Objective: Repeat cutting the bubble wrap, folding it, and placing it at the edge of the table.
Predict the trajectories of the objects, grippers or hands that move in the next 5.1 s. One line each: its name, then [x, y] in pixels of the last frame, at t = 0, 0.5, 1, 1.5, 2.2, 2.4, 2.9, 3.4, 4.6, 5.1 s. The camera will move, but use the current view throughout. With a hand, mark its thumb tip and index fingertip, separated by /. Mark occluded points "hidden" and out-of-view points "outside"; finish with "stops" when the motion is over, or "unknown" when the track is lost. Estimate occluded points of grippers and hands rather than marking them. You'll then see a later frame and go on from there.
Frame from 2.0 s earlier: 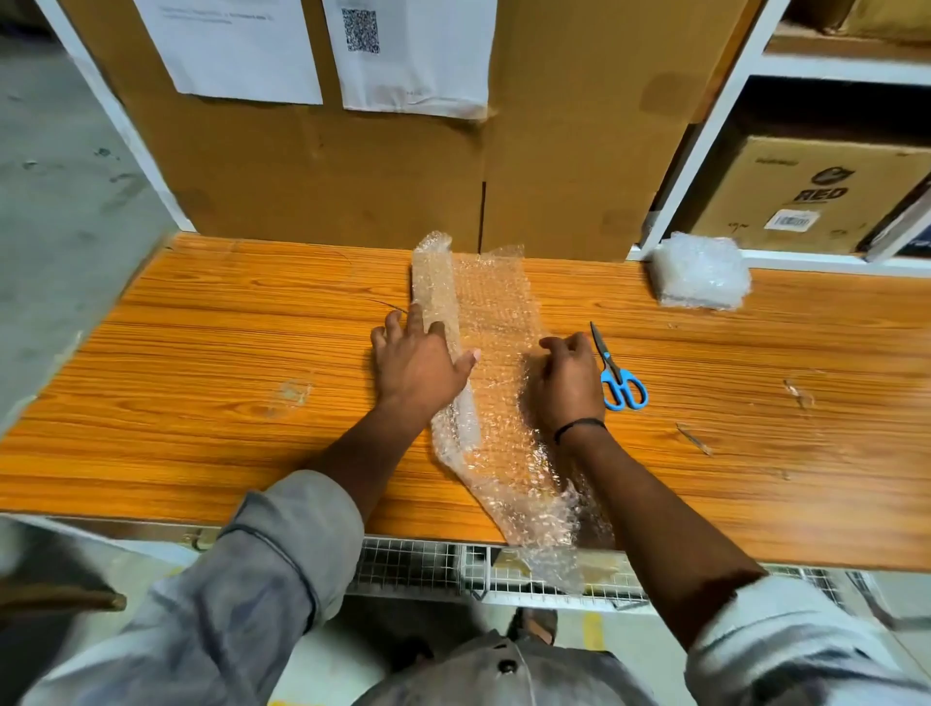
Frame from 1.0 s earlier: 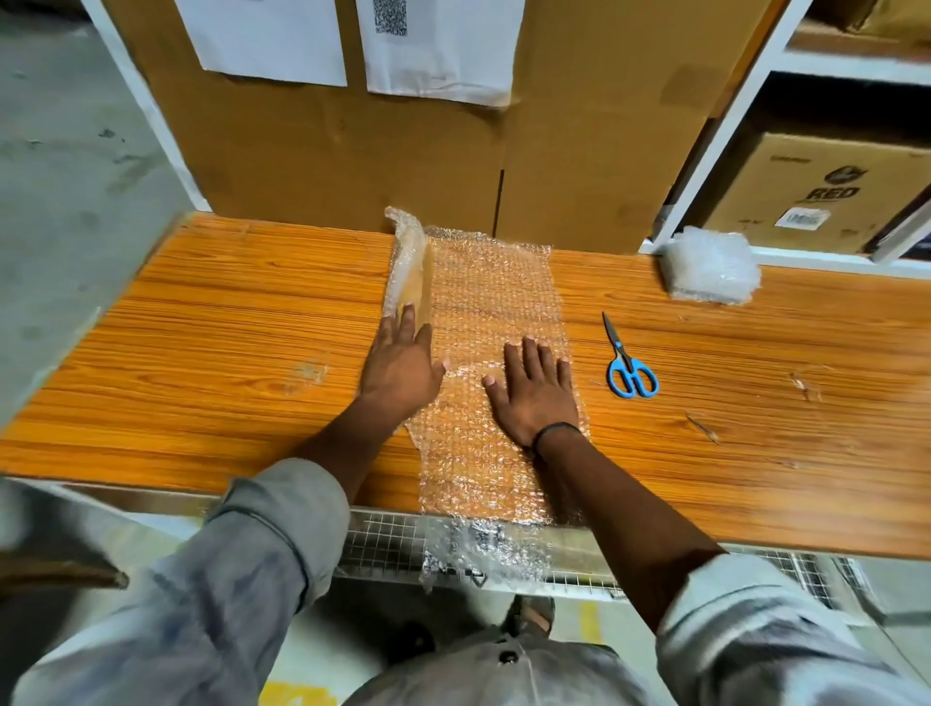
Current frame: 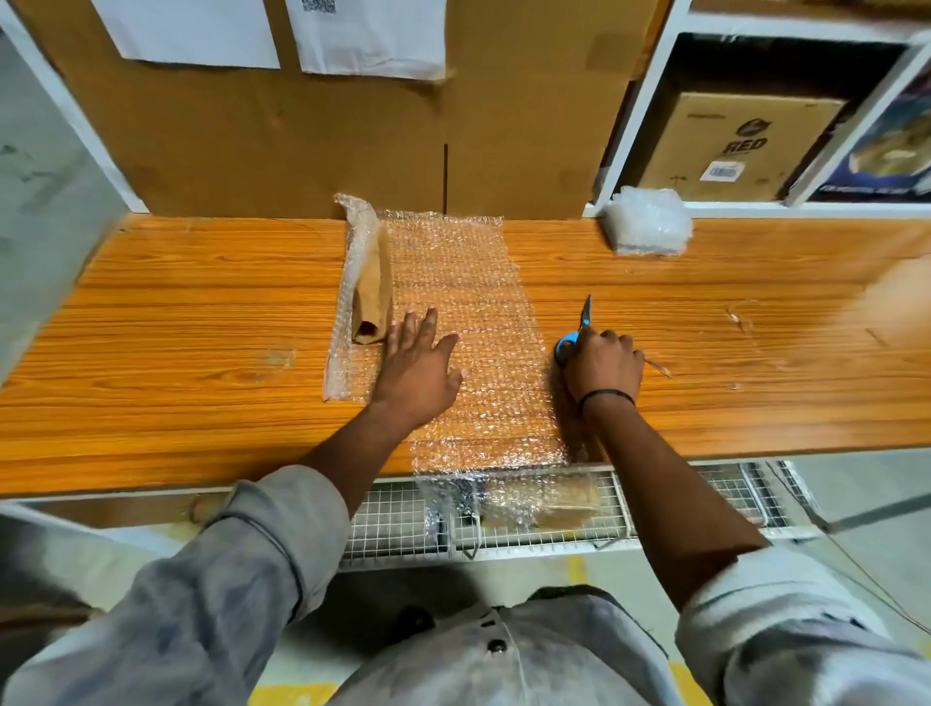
blue-handled scissors: [576, 333] [575, 354] [591, 387] [590, 479] [594, 563] [587, 566] [586, 623] [563, 598] [549, 561] [538, 534]
bubble wrap sheet with cardboard core: [442, 342] [450, 342] [469, 352] [466, 351] [467, 355] [468, 355] [467, 357] [472, 362] stops
left hand: [463, 366]/[453, 331] [486, 398]/[476, 370] [517, 462]/[506, 424] [489, 521]/[512, 438] [476, 502]/[496, 427] [475, 502]/[484, 430] [487, 521]/[488, 460] [506, 515]/[499, 462] [492, 522]/[494, 469] [493, 519]/[494, 466]
right hand: [584, 353]/[591, 342] [567, 374]/[589, 374] [597, 407]/[616, 385] [585, 506]/[576, 486] [586, 569]/[566, 574] [581, 573]/[559, 573] [574, 634]/[554, 635] [549, 600]/[540, 618] [532, 555]/[538, 594] [521, 530]/[533, 571]

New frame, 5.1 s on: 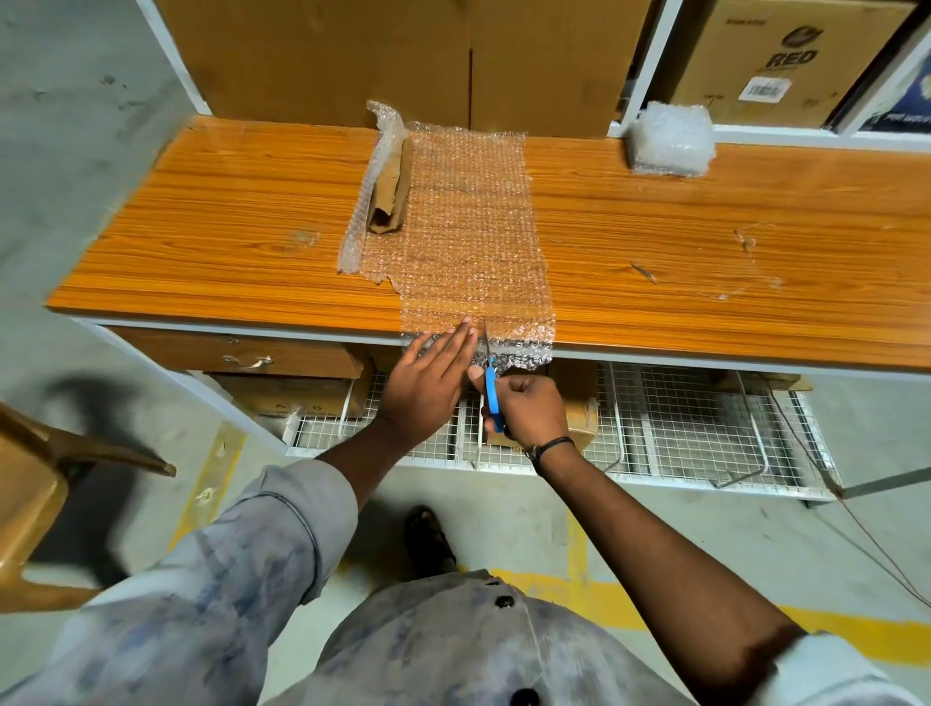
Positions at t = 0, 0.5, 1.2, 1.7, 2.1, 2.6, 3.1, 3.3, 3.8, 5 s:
blue-handled scissors: [490, 377] [496, 352] [499, 322] [498, 314] [495, 313] [486, 285] [489, 274] [485, 271] [484, 247] [479, 237]
bubble wrap sheet with cardboard core: [454, 237] [456, 238] [457, 234] [450, 233] [449, 227] [445, 226] [444, 227] [444, 227] [441, 225] [432, 223]
left hand: [461, 373]/[467, 330] [467, 367]/[475, 337] [467, 367]/[476, 339] [463, 281]/[465, 279] [481, 279]/[479, 274] [466, 284]/[476, 272] [457, 285]/[475, 269] [458, 281]/[472, 268] [465, 266]/[464, 269] [456, 258]/[460, 262]
right hand: [474, 368]/[484, 409] [483, 346]/[489, 384] [482, 318]/[500, 345] [475, 304]/[493, 336] [478, 310]/[491, 334] [473, 284]/[483, 316] [472, 262]/[482, 301] [468, 262]/[483, 295] [464, 235]/[477, 273] [458, 228]/[478, 257]

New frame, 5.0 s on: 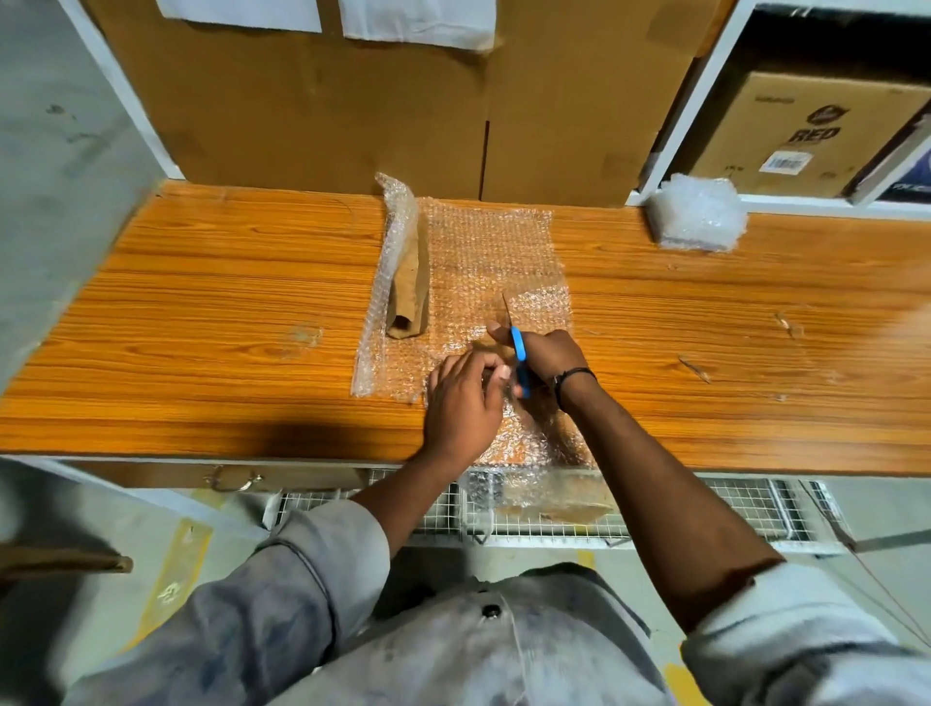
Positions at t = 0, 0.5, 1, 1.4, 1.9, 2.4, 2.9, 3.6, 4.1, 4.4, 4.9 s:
blue-handled scissors: [516, 339] [518, 327] [524, 324] [531, 319] [537, 313] [520, 286] [522, 271] [515, 250] [514, 234] [506, 224] [522, 206]
bubble wrap sheet with cardboard core: [464, 328] [462, 323] [473, 335] [479, 340] [479, 340] [472, 329] [471, 328] [468, 320] [463, 314] [460, 312] [453, 311]
left hand: [495, 369]/[497, 370] [494, 358]/[497, 359] [488, 301]/[494, 288] [490, 293]/[488, 289] [493, 289]/[492, 288] [482, 297]/[489, 284] [487, 286]/[486, 284] [490, 280]/[491, 280] stops
right hand: [494, 331]/[515, 361] [491, 317]/[519, 346] [500, 320]/[515, 349] [504, 308]/[507, 343] [513, 290]/[508, 341] [494, 269]/[503, 310] [494, 256]/[502, 296] [489, 233]/[502, 275] [489, 227]/[506, 255] [482, 214]/[502, 243] [495, 208]/[518, 226]

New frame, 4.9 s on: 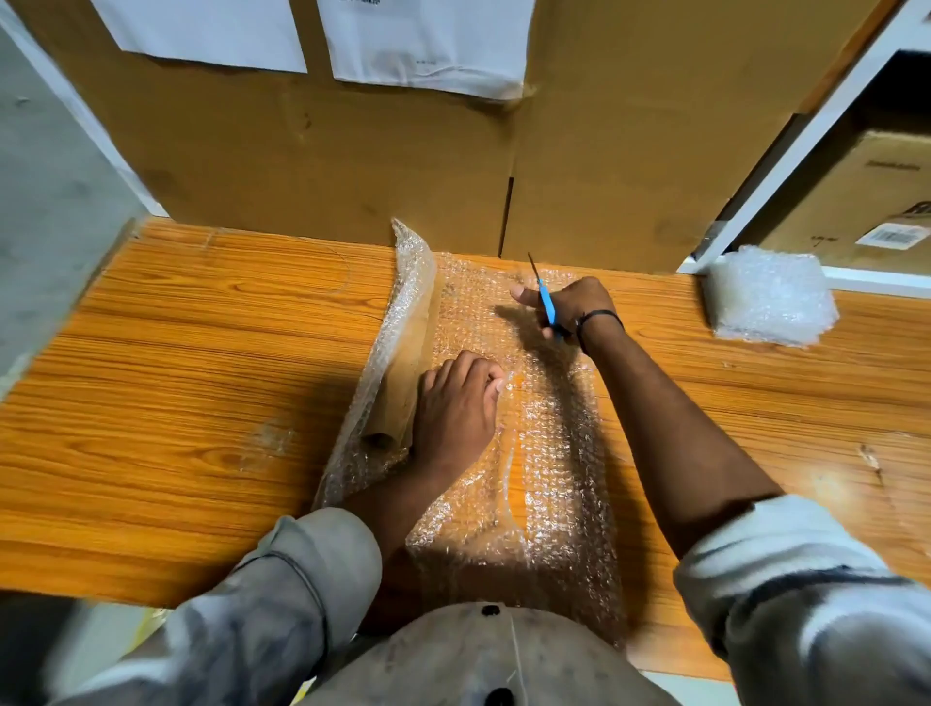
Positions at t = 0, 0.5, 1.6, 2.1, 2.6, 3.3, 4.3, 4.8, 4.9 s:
blue-handled scissors: [544, 296] [650, 422] [690, 475] stops
bubble wrap sheet with cardboard core: [448, 422] [449, 416] [438, 414] [440, 415] [440, 413] [438, 404] stops
narrow bubble wrap strip: [560, 422] [560, 422] [560, 421] [570, 416] [571, 408] [567, 370] [570, 376] [566, 375] [562, 381]
left hand: [491, 382]/[493, 380] [540, 422]/[532, 391] [541, 395]/[546, 362] [552, 470]/[556, 434] [545, 471]/[559, 442] [550, 455]/[534, 452] [569, 463]/[573, 405] [570, 432]/[544, 412] [571, 437]/[528, 389]
right hand: [511, 292]/[538, 314] [626, 424]/[661, 419] [574, 475]/[565, 439] [583, 488]/[570, 466] [594, 577]/[590, 564] [606, 388]/[599, 382] [620, 433]/[604, 431] [586, 406]/[602, 394] [589, 413]/[602, 396]

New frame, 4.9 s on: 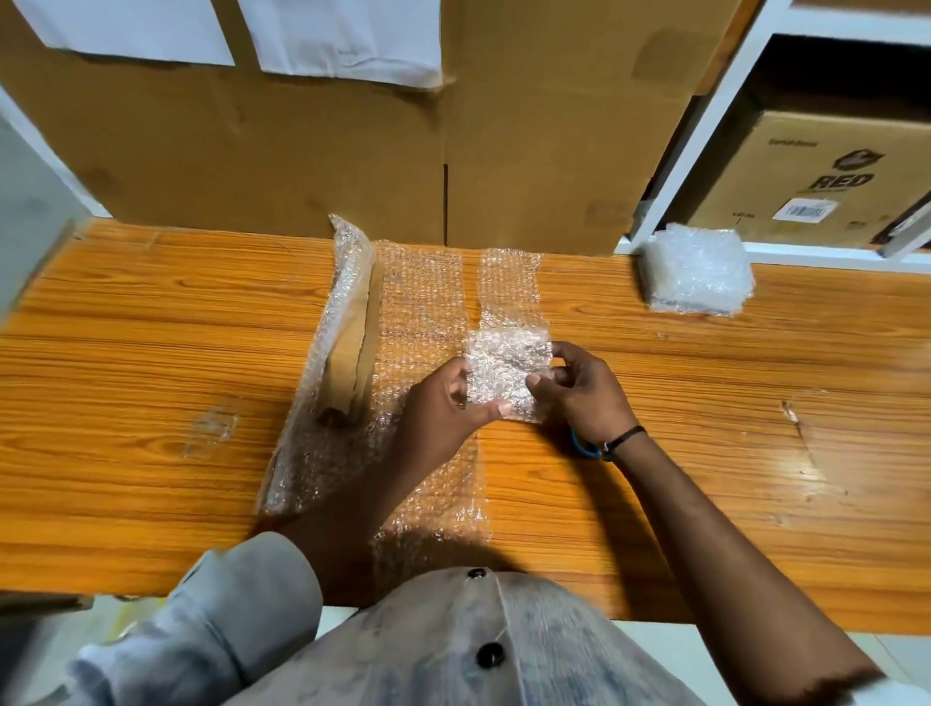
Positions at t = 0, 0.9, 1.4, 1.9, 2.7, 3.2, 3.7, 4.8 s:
narrow bubble wrap strip: [509, 360] [512, 365] [510, 365] [510, 363] [511, 339] [511, 320] [506, 317] [522, 295]
left hand: [506, 404]/[468, 363] [484, 420]/[485, 368] [483, 409]/[475, 369] [464, 402]/[484, 367] [492, 395]/[478, 385] [492, 353]/[477, 359] [489, 364]/[469, 365] [493, 313]/[471, 263]
right hand: [525, 382]/[537, 365] [509, 437]/[510, 395] [504, 447]/[506, 394] [505, 442]/[511, 400] [538, 347]/[533, 351] [523, 286]/[515, 282] [508, 373]/[509, 341] [546, 288]/[550, 282]

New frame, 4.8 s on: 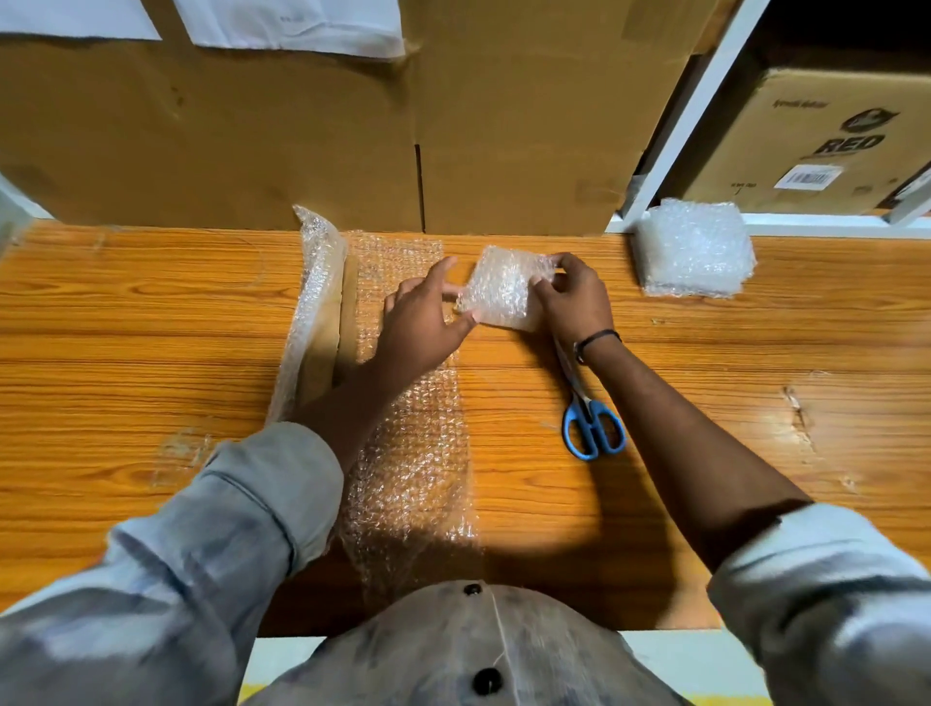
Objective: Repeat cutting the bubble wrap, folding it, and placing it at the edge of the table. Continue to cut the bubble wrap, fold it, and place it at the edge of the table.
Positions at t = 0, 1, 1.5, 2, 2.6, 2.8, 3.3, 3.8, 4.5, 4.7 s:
narrow bubble wrap strip: [508, 288] [507, 282] [515, 312] [611, 294] [729, 227] [728, 233] [697, 248] [689, 251] [732, 241] [741, 243]
left hand: [478, 310]/[451, 256] [479, 301]/[476, 285] [488, 304]/[482, 251] [571, 304]/[553, 223] [683, 211]/[708, 193] [691, 203]/[699, 191] [686, 243]/[671, 212] [678, 252]/[665, 224] [664, 250]/[650, 220] [638, 269]/[626, 235]
right hand: [533, 279]/[537, 272] [505, 305]/[512, 315] [540, 298]/[558, 271] [644, 287]/[683, 249] [758, 207]/[771, 179] [747, 217]/[754, 195] [702, 242]/[699, 214] [693, 255]/[690, 227] [716, 261]/[717, 223] [678, 289]/[671, 251]

